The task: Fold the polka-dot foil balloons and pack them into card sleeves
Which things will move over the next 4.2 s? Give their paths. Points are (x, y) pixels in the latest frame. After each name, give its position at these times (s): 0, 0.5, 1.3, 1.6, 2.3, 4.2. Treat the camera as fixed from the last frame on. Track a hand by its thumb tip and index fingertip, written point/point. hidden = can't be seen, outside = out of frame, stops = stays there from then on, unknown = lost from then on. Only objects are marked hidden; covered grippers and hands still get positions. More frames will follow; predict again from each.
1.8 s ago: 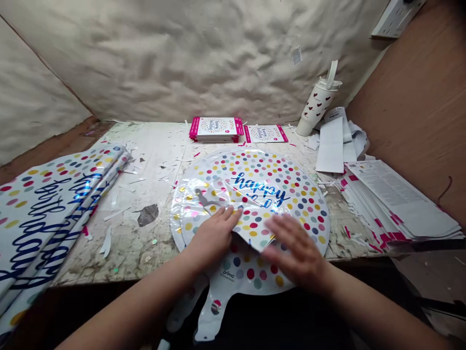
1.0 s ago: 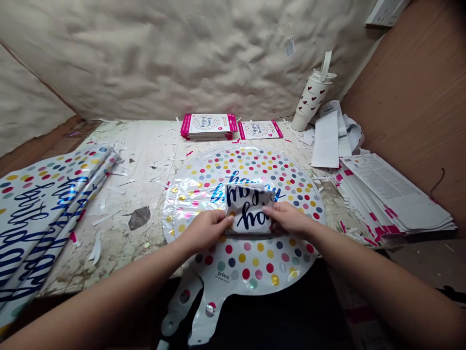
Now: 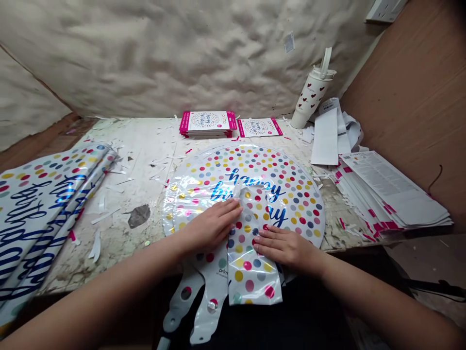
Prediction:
polka-dot foil balloon: (252, 245) (252, 215) (258, 203) (259, 250) (259, 207) (252, 251)
left hand: (232, 231)/(244, 216) (235, 229)/(243, 211) (248, 214)/(244, 214) (240, 238)/(248, 240) (245, 218)/(238, 219) (211, 256)/(221, 238)
right hand: (269, 254)/(253, 251) (264, 212)/(265, 223) (269, 196)/(266, 203) (276, 249)/(262, 233) (276, 200)/(275, 211) (353, 179)/(348, 170)

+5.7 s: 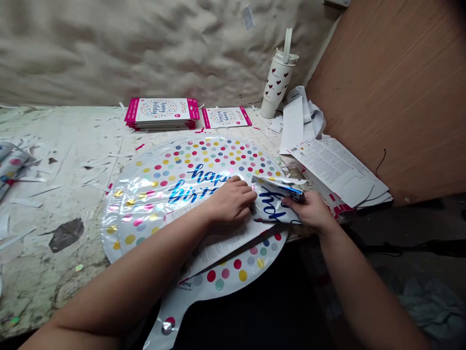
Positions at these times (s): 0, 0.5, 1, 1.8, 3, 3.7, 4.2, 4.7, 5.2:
polka-dot foil balloon: (275, 200) (272, 207) (275, 211) hidden hidden hidden hidden hidden hidden
white and pink card sleeve: (218, 236) (218, 236) (220, 239) (240, 206) (221, 253) (218, 267) (194, 214) (174, 217) (183, 205)
left hand: (249, 209)/(250, 207) (250, 223)/(256, 225) (257, 235)/(257, 231) (250, 200)/(251, 201) (206, 229)/(205, 246) (202, 221)/(205, 251) (196, 236)/(202, 227) (180, 260)/(196, 248) (190, 244)/(200, 235)
right hand: (282, 200)/(282, 199) (276, 205)/(277, 200) (273, 197)/(271, 196) (271, 193)/(272, 168) (215, 221)/(210, 223) (215, 226)/(213, 232) (245, 250)/(237, 216) (223, 246)/(210, 241) (218, 231)/(212, 225)

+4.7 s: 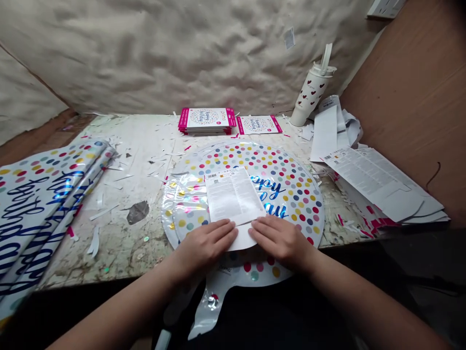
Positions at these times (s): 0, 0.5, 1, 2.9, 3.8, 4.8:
white and pink card sleeve: (233, 202) (234, 195) (228, 194) (250, 120) (254, 127) (254, 127)
polka-dot foil balloon: (266, 199) (266, 199) (266, 199) (266, 199) (246, 200) (231, 196)
left hand: (226, 242)/(238, 234) (230, 232)/(237, 225) (224, 226)/(233, 229) (217, 224)/(226, 221) (243, 269)/(250, 254) (193, 249)/(207, 238)
right hand: (261, 237)/(250, 231) (253, 224)/(248, 218) (249, 229)/(239, 218) (250, 123)/(251, 126) (315, 246)/(292, 236) (298, 222)/(284, 216)

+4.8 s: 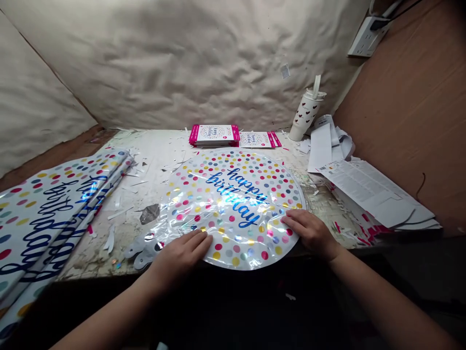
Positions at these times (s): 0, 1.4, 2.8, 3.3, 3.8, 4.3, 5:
polka-dot foil balloon: (234, 199) (234, 195) (234, 212) (237, 215) (239, 215) (238, 212) (237, 211)
left hand: (198, 247)/(212, 238) (219, 239)/(227, 233) (177, 248)/(186, 230) (212, 289)/(232, 275) (213, 271)/(213, 277) (220, 253)/(218, 251) (217, 258)/(217, 266)
right hand: (296, 226)/(283, 221) (280, 251)/(275, 230) (253, 318)/(235, 265) (304, 266)/(287, 254) (313, 272)/(295, 259) (237, 253)/(239, 254) (257, 302)/(255, 262)

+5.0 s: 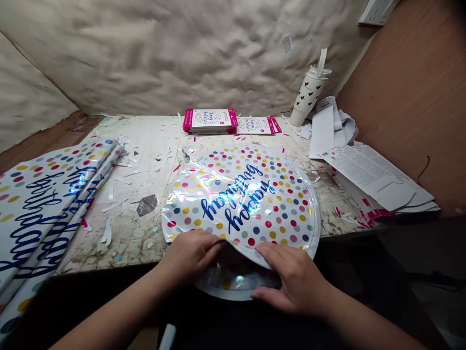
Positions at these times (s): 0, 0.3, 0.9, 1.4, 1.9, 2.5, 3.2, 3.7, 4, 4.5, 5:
polka-dot foil balloon: (239, 199) (238, 202) (237, 202) (240, 209) (240, 207) (247, 205) (246, 189) (247, 188) (247, 191) (245, 187) (248, 191)
left hand: (219, 247)/(220, 254) (202, 253)/(220, 246) (183, 258)/(199, 235) (196, 176)/(182, 177) (200, 174)/(186, 169) (207, 176)/(197, 165) (226, 235)/(225, 226) (156, 339)/(164, 339) (226, 254)/(241, 244) (233, 254)/(246, 248) (251, 259)/(253, 266)
right hand: (261, 287)/(258, 250) (311, 251)/(287, 236) (315, 253)/(300, 240) (302, 264)/(304, 280) (297, 255)/(287, 244) (305, 239)/(309, 226) (266, 216)/(255, 192) (264, 274)/(249, 229) (277, 254)/(258, 236) (270, 253)/(254, 245) (290, 252)/(276, 249)

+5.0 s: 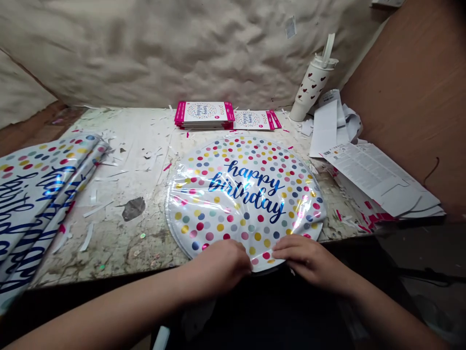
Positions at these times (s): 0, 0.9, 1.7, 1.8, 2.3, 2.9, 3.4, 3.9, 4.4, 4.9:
polka-dot foil balloon: (245, 194) (243, 195) (246, 170) (245, 170) (245, 172) (242, 176) (210, 172) (211, 168) (306, 89) (238, 197)
left hand: (247, 269)/(249, 277) (204, 246)/(219, 232) (191, 172)/(184, 178) (190, 171)/(185, 167) (216, 208)/(219, 189) (260, 218)/(254, 191) (207, 233)/(210, 230) (180, 186)/(184, 186) (202, 206)/(203, 189) (219, 211)/(219, 208)
right hand: (289, 262)/(273, 259) (303, 242)/(287, 219) (299, 176)/(304, 184) (299, 177)/(305, 183) (231, 209)/(236, 183) (278, 190)/(296, 177) (185, 213)/(189, 192) (207, 192)/(205, 183) (317, 123)/(315, 114) (274, 219)/(272, 191)

